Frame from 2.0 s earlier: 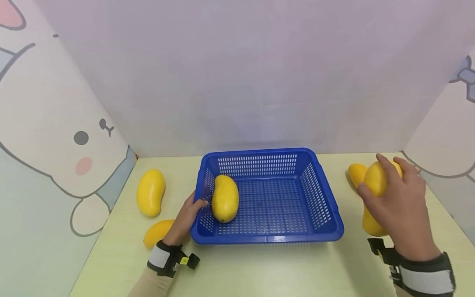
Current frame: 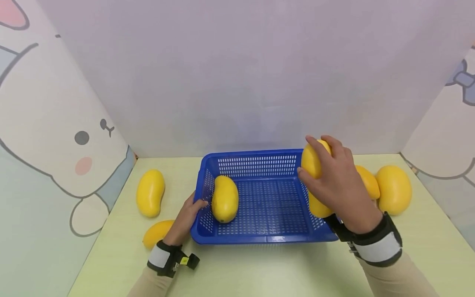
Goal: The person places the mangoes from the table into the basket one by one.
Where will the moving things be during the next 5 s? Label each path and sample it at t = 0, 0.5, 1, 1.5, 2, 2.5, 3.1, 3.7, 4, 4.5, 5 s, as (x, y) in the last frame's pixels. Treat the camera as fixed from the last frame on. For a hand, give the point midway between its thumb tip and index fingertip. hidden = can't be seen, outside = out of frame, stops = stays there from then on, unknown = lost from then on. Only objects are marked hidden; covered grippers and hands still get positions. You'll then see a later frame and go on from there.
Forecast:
large yellow mango: (318, 178) (301, 178) (286, 178) (273, 179) (259, 183) (254, 187) (251, 190) (251, 194) (250, 196) stops
right hand: (307, 154) (289, 155) (274, 156) (260, 159) (245, 166) (242, 170) (240, 174) (241, 177) stops

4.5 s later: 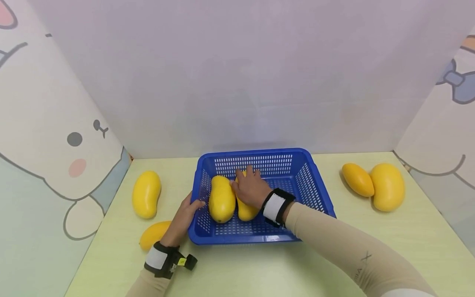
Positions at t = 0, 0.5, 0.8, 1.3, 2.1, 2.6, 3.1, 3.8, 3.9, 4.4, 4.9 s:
right hand: (238, 177) (241, 177) (240, 177) (240, 174) (238, 173) (244, 172) (256, 173) (282, 170) (285, 167) (306, 166) (314, 173)

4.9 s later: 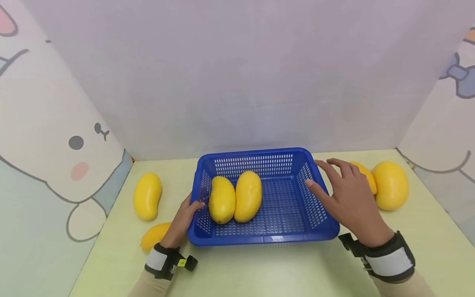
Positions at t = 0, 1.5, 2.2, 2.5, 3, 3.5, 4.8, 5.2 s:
right hand: (314, 172) (323, 176) (331, 171) (340, 168) (355, 164) (362, 162) (387, 165) (392, 169)

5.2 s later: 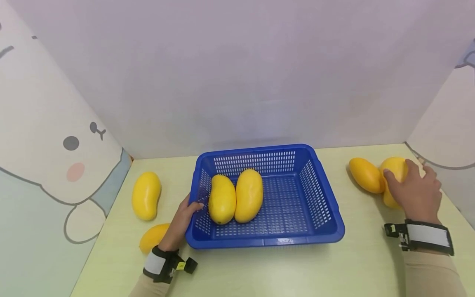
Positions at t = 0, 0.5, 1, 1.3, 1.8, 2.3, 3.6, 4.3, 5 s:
plump yellow mango: (396, 182) (396, 182) (396, 183) (399, 184) (404, 183) (408, 178) (407, 170) (401, 167) (389, 165)
right hand: (401, 167) (403, 168) (403, 169) (406, 170) (413, 169) (418, 164) (416, 156) (408, 151) (396, 150)

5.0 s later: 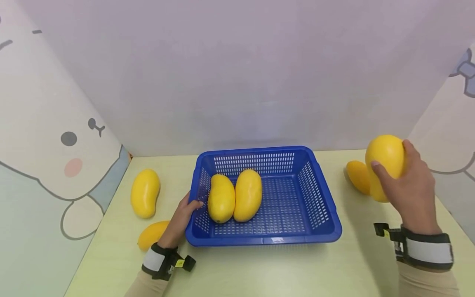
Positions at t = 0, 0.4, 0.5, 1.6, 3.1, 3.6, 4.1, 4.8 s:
plump yellow mango: (384, 167) (378, 168) (377, 168) (353, 168) (310, 166) (289, 172) (280, 179) (277, 185)
right hand: (392, 153) (386, 153) (385, 153) (360, 152) (310, 149) (287, 157) (277, 163) (275, 170)

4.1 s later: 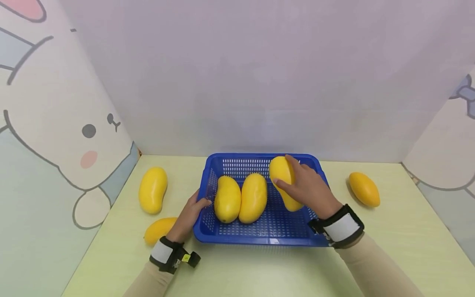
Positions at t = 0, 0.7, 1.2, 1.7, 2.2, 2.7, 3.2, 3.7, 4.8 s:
plump yellow mango: (286, 183) (282, 189) (282, 192) (283, 193) stops
right hand: (284, 168) (280, 175) stops

